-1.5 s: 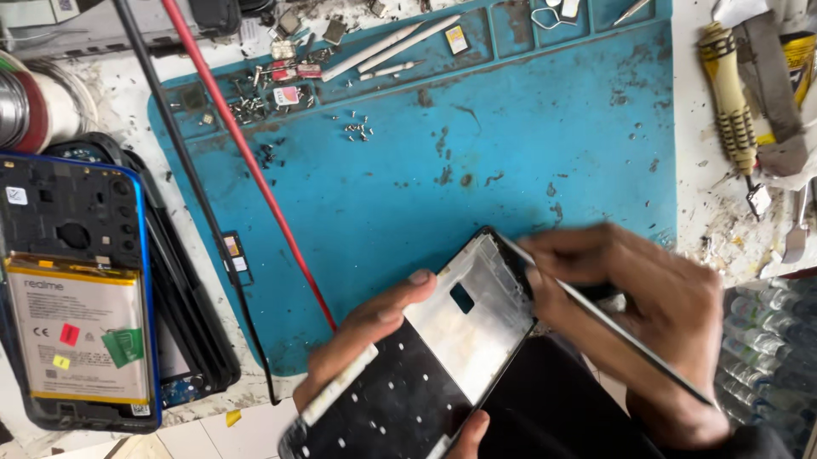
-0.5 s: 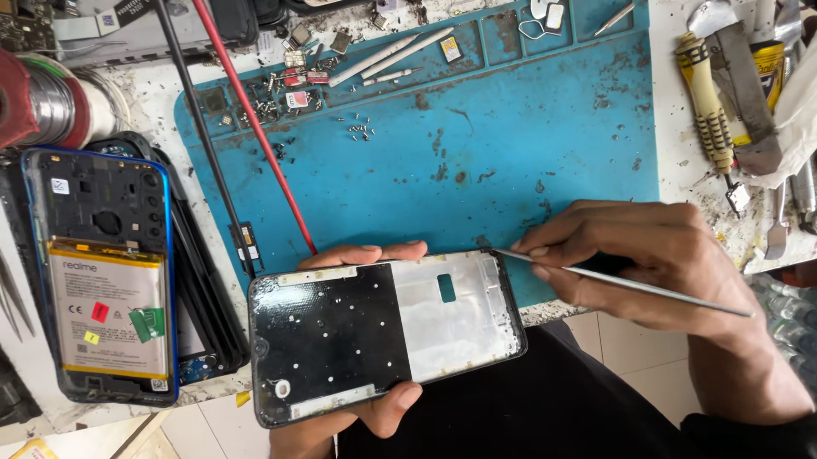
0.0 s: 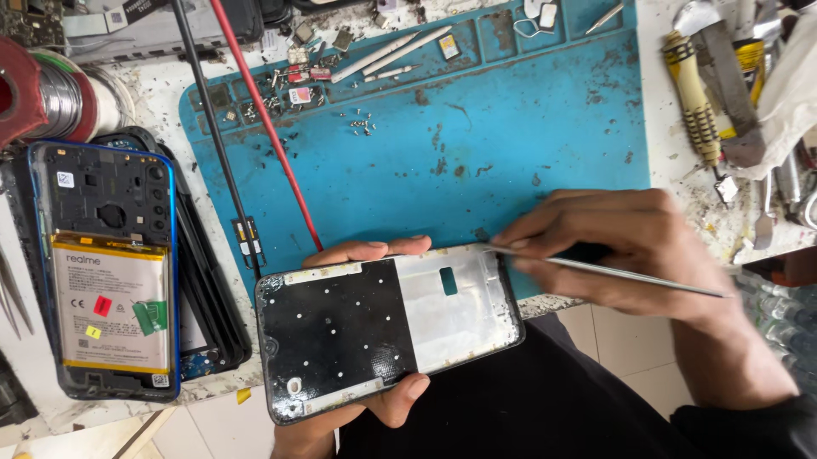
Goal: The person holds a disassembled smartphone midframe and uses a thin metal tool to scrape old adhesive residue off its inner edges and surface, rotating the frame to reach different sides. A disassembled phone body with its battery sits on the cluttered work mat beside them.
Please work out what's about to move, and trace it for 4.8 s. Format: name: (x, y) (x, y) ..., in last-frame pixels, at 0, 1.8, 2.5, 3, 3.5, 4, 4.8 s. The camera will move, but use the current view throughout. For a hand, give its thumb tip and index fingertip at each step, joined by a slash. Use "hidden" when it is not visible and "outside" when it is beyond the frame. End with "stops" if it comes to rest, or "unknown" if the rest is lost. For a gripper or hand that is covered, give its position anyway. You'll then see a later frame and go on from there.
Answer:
black and silver phone midframe: (389, 329) hidden (373, 349) (370, 374) (373, 388) (426, 384) (413, 353)
thin metal tweezers: (605, 270) (618, 295) (568, 273) (586, 311) (558, 315) (595, 328) (606, 425)
left hand: (432, 378)/(374, 262) (488, 187)/(451, 75) (426, 389)/(348, 272) (457, 431)/(369, 276) (450, 442)/(369, 348) (471, 433)/(380, 383) (430, 374)/(318, 267)
right hand: (533, 271)/(539, 260) (536, 323)/(488, 258) (491, 285)/(487, 266) (528, 304)/(534, 281) (510, 292)/(476, 257) (546, 275)/(562, 215) (555, 305)/(535, 270)

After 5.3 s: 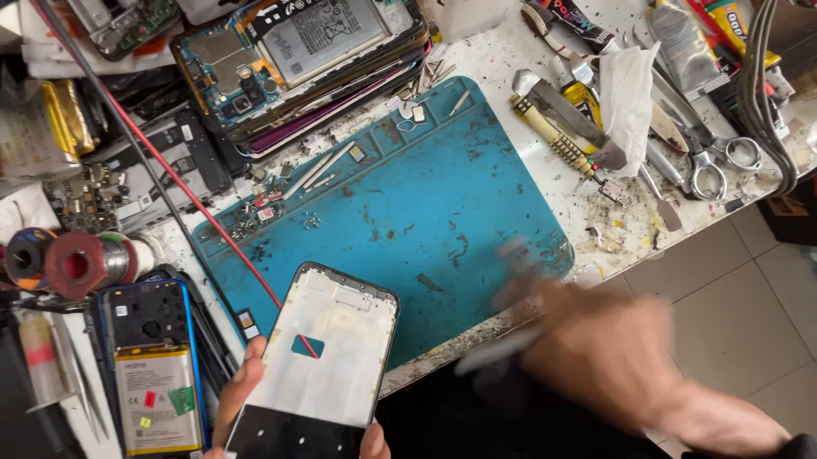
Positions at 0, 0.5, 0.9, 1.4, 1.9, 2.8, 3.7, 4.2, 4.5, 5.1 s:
black and silver phone midframe: (317, 389) (363, 382) (282, 416) (266, 427) (253, 441) (388, 381) (424, 397) (426, 405) (425, 407) (398, 398)
thin metal tweezers: (504, 347) (523, 384) (536, 410) (534, 295) (391, 358) (559, 343) (534, 362) (534, 362) (537, 364) (537, 352)
left hand: (247, 363)/(304, 319) (391, 432)/(334, 329) (200, 427)/(235, 374) (182, 432)/(236, 366) (176, 448)/(239, 367) (464, 398)/(350, 369) (479, 426)/(414, 431) (485, 429)/(415, 429) (486, 431)/(417, 428) (451, 435)/(353, 399)
right hand: (488, 322)/(498, 273) (606, 415)/(517, 331) (483, 424)/(439, 341) (430, 327)/(481, 239) (426, 344)/(415, 290) (515, 333)/(513, 319) (483, 336)/(486, 327) (489, 335)/(490, 323) (490, 333)/(490, 325) (486, 331)/(484, 315)

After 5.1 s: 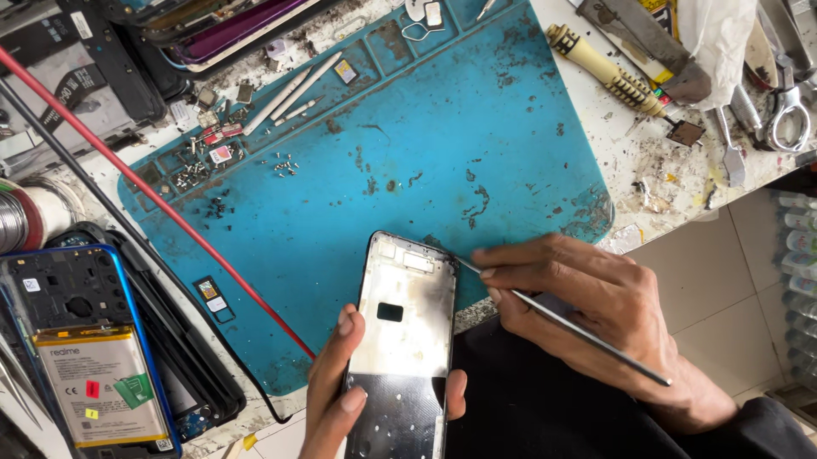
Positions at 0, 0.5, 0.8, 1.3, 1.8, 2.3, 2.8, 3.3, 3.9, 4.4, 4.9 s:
black and silver phone midframe: (400, 363) (394, 353) (371, 343) (369, 342) (361, 346) (356, 345) (375, 342) (377, 346) (370, 345) stops
thin metal tweezers: (560, 320) (569, 313) (566, 300) (506, 270) (505, 259) (541, 282) (580, 309) (564, 308) (562, 303) (555, 281) (583, 293)
left hand: (455, 396)/(351, 370) (452, 380)/(395, 310) (438, 372)/(363, 298) (416, 381)/(372, 284) (449, 371)/(375, 294) (443, 371)/(364, 292) (439, 385)/(385, 297) (411, 382)/(376, 289) (369, 366)/(367, 280) (449, 385)/(367, 297) (441, 377)/(389, 284)
right hand: (501, 294)/(501, 277) (496, 285)/(500, 272) (498, 280)/(485, 262) (451, 259)/(443, 238) (449, 255)/(440, 234) (480, 265)/(474, 249) (512, 286)/(501, 273) (500, 282)/(497, 269) (472, 272)/(468, 253) (479, 263)/(477, 249) (497, 282)/(503, 264)

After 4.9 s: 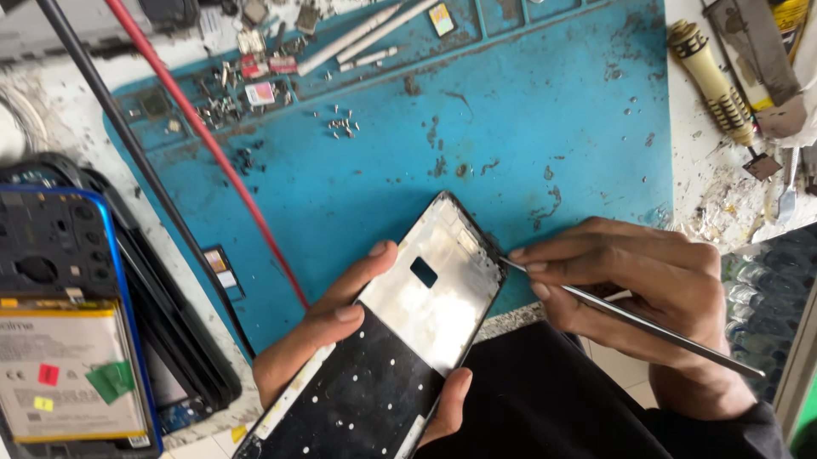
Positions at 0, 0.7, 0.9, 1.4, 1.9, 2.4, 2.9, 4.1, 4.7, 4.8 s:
black and silver phone midframe: (388, 334) (365, 334) (369, 335) (370, 337) (373, 337) (373, 338) (371, 339) (374, 361) (583, 417) (617, 431)
thin metal tweezers: (631, 316) (613, 294) (600, 290) (577, 288) (577, 297) (569, 304) (567, 303) (620, 268) (781, 389) (754, 382)
left hand: (459, 379)/(423, 279) (416, 337)/(393, 240) (458, 371)/(385, 273) (470, 368)/(378, 265) (469, 374)/(370, 280) (475, 370)/(374, 281) (469, 373)/(367, 290) (485, 384)/(371, 277) (434, 438)/(466, 397) (522, 453)/(571, 415)
right hand: (537, 291)/(546, 273) (504, 254)/(514, 242) (503, 245)/(513, 230) (490, 234)/(501, 223) (496, 240)/(507, 229) (492, 245)/(507, 237) (483, 241)/(499, 234) (529, 212)/(533, 195) (703, 433)/(675, 354) (677, 393)/(659, 360)

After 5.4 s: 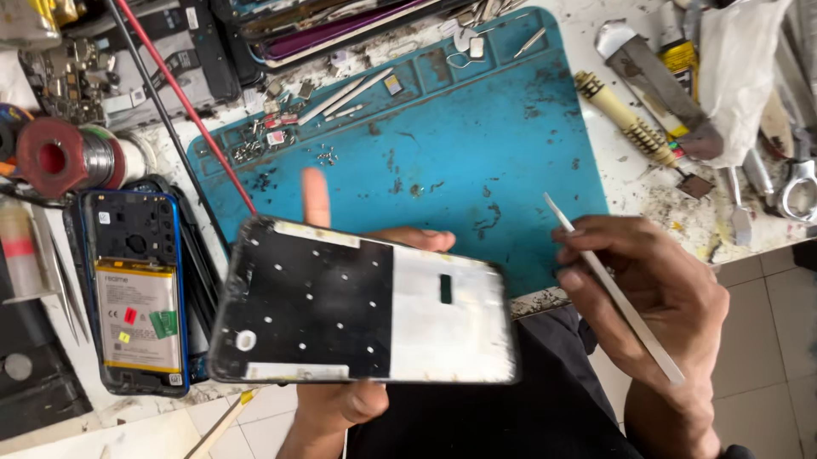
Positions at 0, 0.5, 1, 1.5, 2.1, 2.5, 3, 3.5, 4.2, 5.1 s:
black and silver phone midframe: (364, 309) (302, 313) (304, 255) (301, 300) (295, 318) (287, 278) (292, 239) (299, 234) (311, 231) (330, 236)
thin metal tweezers: (614, 288) (559, 319) (625, 333) (518, 354) (525, 354) (519, 355) (498, 341) (499, 336) (481, 324) (421, 253)
left hand: (358, 399)/(298, 204) (276, 309)/(395, 209) (213, 351)/(374, 224) (248, 363)/(339, 225) (281, 285)/(371, 212) (266, 368)/(349, 244) (222, 302)/(349, 205) (282, 275)/(359, 191) (350, 240)/(359, 188) (388, 270)/(380, 253)
right hand: (573, 274)/(579, 253) (537, 283)/(535, 268) (618, 308)/(588, 288) (485, 338)/(510, 323) (494, 336)/(514, 328) (484, 327)/(512, 330) (470, 319)/(498, 328) (467, 301)/(489, 309) (443, 284)/(461, 290) (389, 221)/(412, 233)

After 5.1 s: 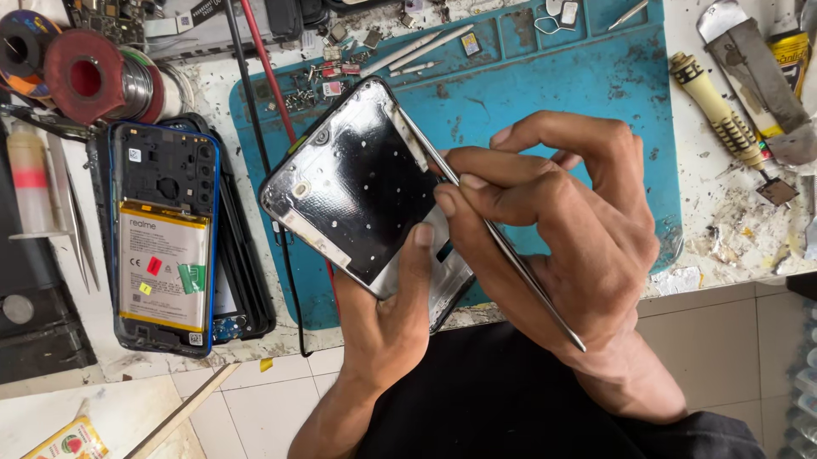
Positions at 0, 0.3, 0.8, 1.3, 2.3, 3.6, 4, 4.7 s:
black and silver phone midframe: (370, 204) (378, 212) (373, 210) (375, 203) (376, 221) (607, 351) (441, 238) (442, 278)
thin metal tweezers: (492, 228) (502, 229) (555, 331) (527, 291) (567, 349) (681, 424) (706, 372) (601, 366)
left hand: (426, 247)/(420, 228) (424, 255)/(432, 241) (432, 238)/(436, 183) (430, 241)/(428, 183) (442, 260)/(450, 197) (755, 386)/(702, 209) (487, 299)/(493, 230) (471, 417)/(441, 346)
right hand: (456, 191)/(490, 205) (469, 190)/(506, 207) (523, 297)/(553, 317) (499, 254)/(528, 272) (532, 311)/(556, 325) (670, 400)/(673, 375) (799, 421)/(680, 331) (542, 354)/(552, 350)

